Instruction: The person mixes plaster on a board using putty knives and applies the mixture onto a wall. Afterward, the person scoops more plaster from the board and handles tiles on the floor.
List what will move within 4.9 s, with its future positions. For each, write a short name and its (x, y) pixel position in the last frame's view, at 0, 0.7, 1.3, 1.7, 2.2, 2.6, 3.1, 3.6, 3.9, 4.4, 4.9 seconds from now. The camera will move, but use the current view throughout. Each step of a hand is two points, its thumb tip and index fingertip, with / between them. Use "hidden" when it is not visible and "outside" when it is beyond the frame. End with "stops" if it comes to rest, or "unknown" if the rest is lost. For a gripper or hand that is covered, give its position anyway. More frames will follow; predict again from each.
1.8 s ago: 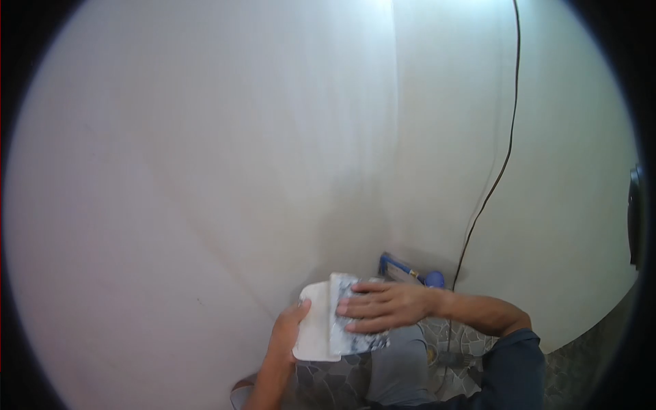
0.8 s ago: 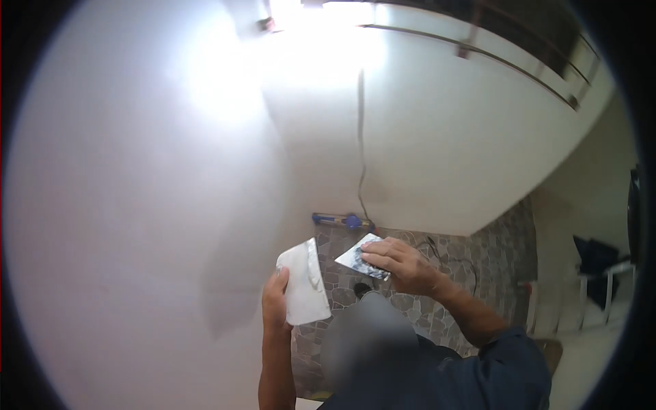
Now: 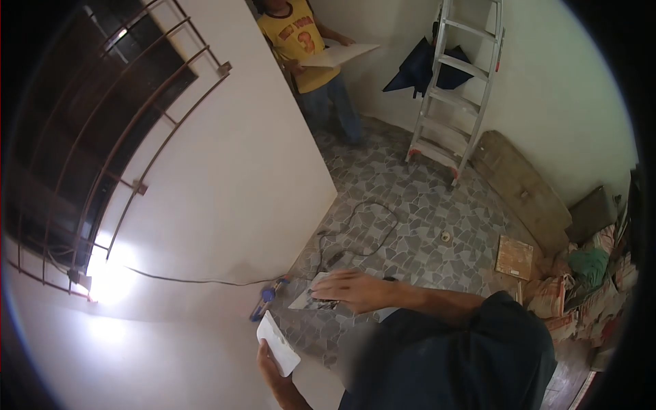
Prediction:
white plastic putty scraper: (278, 344) (273, 279) (266, 268) (272, 282) (247, 354) (220, 359) (210, 362) stops
plaster-stained metal putty scraper: (314, 293) (309, 221) (286, 218) (289, 212) (136, 225) (122, 244) (122, 260) (117, 260) (117, 255) (128, 277) (121, 287)
left hand: (260, 340)/(269, 330) (254, 270)/(264, 266) (241, 263)/(247, 258) (242, 282)/(246, 277) (218, 369)/(225, 362) (190, 377)/(198, 372) (181, 376)/(190, 372) (183, 379)/(193, 374) (178, 374)/(187, 369) (175, 374)/(186, 370) (183, 379)/(192, 374)
right hand: (342, 297)/(315, 295) (345, 216)/(315, 214) (310, 207)/(291, 217) (306, 201)/(295, 216) (145, 224)/(139, 226) (131, 245)/(124, 242) (138, 265)/(124, 256) (125, 267)/(119, 260) (130, 261)/(116, 249) (144, 278)/(125, 269) (136, 288)/(118, 279)

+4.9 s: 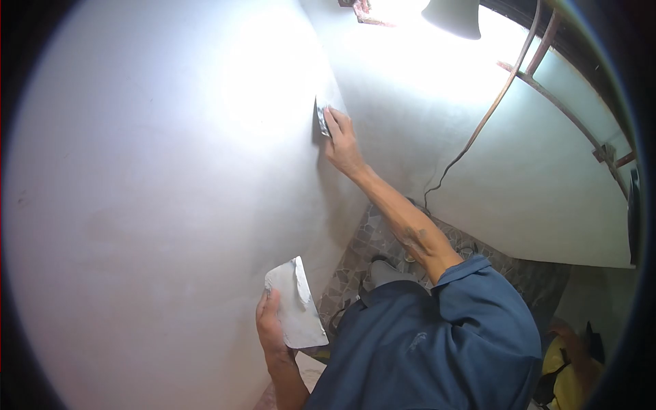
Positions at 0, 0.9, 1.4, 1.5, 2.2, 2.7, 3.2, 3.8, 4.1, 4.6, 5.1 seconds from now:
white plastic putty scraper: (296, 303) (297, 305) (298, 301) (298, 300) (297, 309) (292, 348) (321, 378) outside outside outside outside
plaster-stained metal putty scraper: (323, 117) (324, 93) (337, 98) (345, 86) (413, 246) (432, 256) (442, 267) (445, 277) (454, 299) stops
left hand: (273, 291)/(282, 279) (272, 288)/(284, 278) (274, 288)/(286, 277) (274, 287)/(285, 276) (275, 301)/(283, 292) (271, 345)/(278, 334) (300, 376)/(307, 367) (311, 409)/(316, 402) outside outside outside
right hand: (334, 134)/(328, 111) (325, 115)/(328, 90) (339, 116)/(342, 93) (344, 105)/(350, 84) (415, 242)/(411, 233) (430, 254)/(431, 249) (444, 269)/(443, 265) (447, 280)/(446, 276) (454, 305)/(456, 297) stops

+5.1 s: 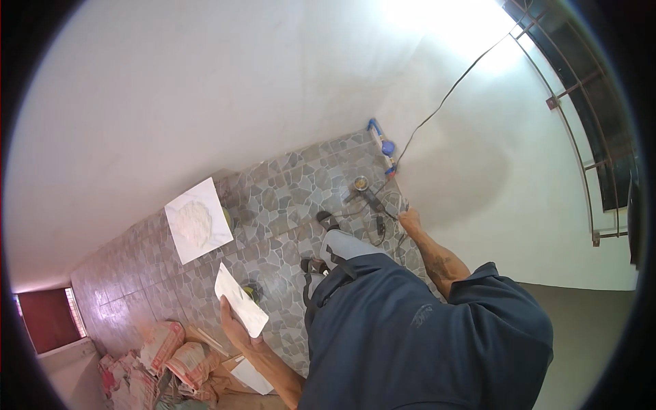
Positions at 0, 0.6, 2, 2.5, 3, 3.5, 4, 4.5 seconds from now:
white plastic putty scraper: (242, 300) (241, 323) (157, 271) (148, 243) (163, 231) (171, 233) (170, 215) (165, 227)
plaster-stained metal putty scraper: (404, 208) (393, 204) (184, 192) (148, 241) (161, 221) (179, 215) (167, 211) (169, 197)
left hand: (221, 298)/(229, 287) (224, 323)/(229, 310) (143, 279)/(146, 274) (137, 248)/(144, 247) (152, 234)/(159, 235) (167, 232)/(166, 236) (169, 219)/(170, 217) (163, 230)/(164, 230)
right hand: (404, 213)/(405, 211) (394, 207)/(397, 207) (190, 191)/(193, 187) (154, 237)/(149, 236) (168, 215)/(164, 217) (181, 209)/(181, 209) (170, 203)/(168, 205) (172, 192)/(171, 193)

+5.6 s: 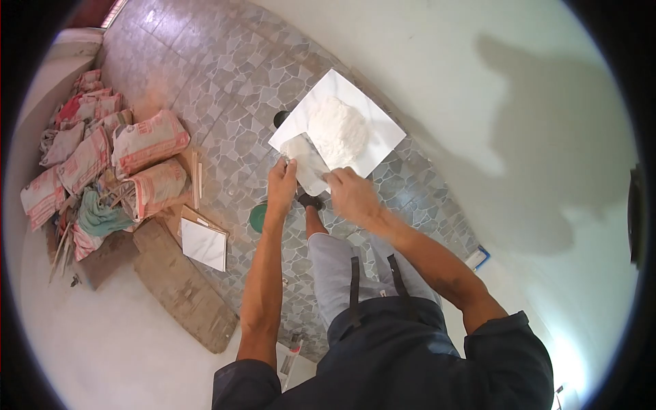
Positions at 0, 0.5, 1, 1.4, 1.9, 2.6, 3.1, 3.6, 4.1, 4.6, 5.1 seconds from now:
white plastic putty scraper: (305, 164) (313, 163) (320, 167) (310, 162) (318, 161) (326, 157) (307, 172) (329, 178) (325, 165) (311, 144) (321, 157)
plaster-stained metal putty scraper: (324, 176) (320, 157) (328, 149) (344, 147) (331, 137) (339, 138) (376, 147) (358, 130) (382, 170) (404, 188) (399, 138)
left hand: (294, 160)/(298, 164) (306, 167)/(305, 175) (310, 168)/(309, 178) (299, 168)/(297, 177) (307, 164)/(305, 172) (314, 160)/(312, 167) (287, 160)/(293, 154) (315, 151)/(327, 153) (308, 144)/(319, 145) (292, 130)/(305, 133) (303, 143)/(317, 139)
right hand: (334, 192)/(328, 178) (329, 176)/(327, 167) (342, 166)/(339, 157) (359, 164)/(355, 152) (345, 149)/(342, 136) (350, 151)/(350, 142) (388, 126)/(378, 131) (363, 110)/(354, 121) (373, 153)/(370, 157) (405, 170)/(400, 169) (409, 177)/(404, 146)

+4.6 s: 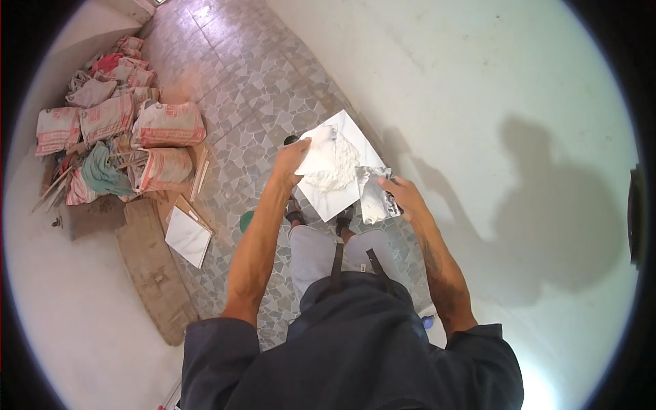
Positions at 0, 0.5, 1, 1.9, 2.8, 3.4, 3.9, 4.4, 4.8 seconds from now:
white plastic putty scraper: (318, 152) (324, 159) (319, 170) (332, 154) (346, 168) (317, 131) (350, 132) (332, 141) (326, 152)
plaster-stained metal putty scraper: (377, 195) (375, 147) (342, 189) (361, 169) (388, 141) (396, 184) (378, 181) (406, 176) (377, 164)
left hand: (308, 139)/(315, 144) (315, 146)/(325, 146) (321, 149)/(330, 153) (331, 143)/(345, 143) (341, 150)/(355, 151) (306, 121)/(319, 122) (335, 127)/(352, 130) (321, 124)/(336, 128) (315, 134)/(329, 137)
right hand: (379, 181)/(376, 182) (378, 170)/(378, 152) (369, 196)/(350, 181) (382, 183)/(368, 167) (400, 128)/(384, 129) (407, 174)/(398, 170) (385, 200)/(388, 171) (406, 198)/(418, 169) (403, 174)/(393, 157)

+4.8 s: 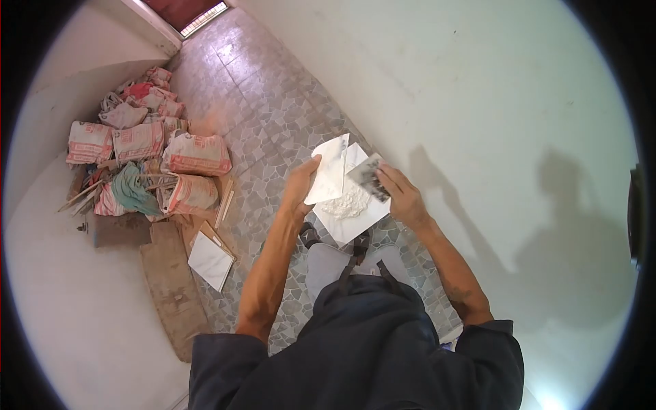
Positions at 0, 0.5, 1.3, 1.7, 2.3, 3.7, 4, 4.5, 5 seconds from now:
white plastic putty scraper: (328, 170) (343, 179) (340, 168) (335, 170) (335, 169) (330, 196) (354, 178) (346, 180) (338, 186)
plaster-stained metal putty scraper: (370, 177) (376, 155) (371, 158) (394, 144) (366, 205) (356, 191) (356, 188) (368, 188) (377, 194)
left hand: (319, 155)/(331, 158) (334, 160)/(345, 162) (326, 157)/(336, 156) (319, 161)/(330, 160) (326, 155)/(337, 159) (328, 184)/(321, 181) (350, 181)/(351, 175) (342, 181)/(344, 178) (333, 194)/(342, 188)
right hand: (393, 185)/(382, 169) (387, 143)/(375, 147) (386, 149)/(373, 151) (405, 147)/(398, 144) (383, 211)/(375, 191) (369, 200)/(368, 196) (367, 192)/(367, 189) (381, 196)/(380, 194) (384, 202)/(384, 201)

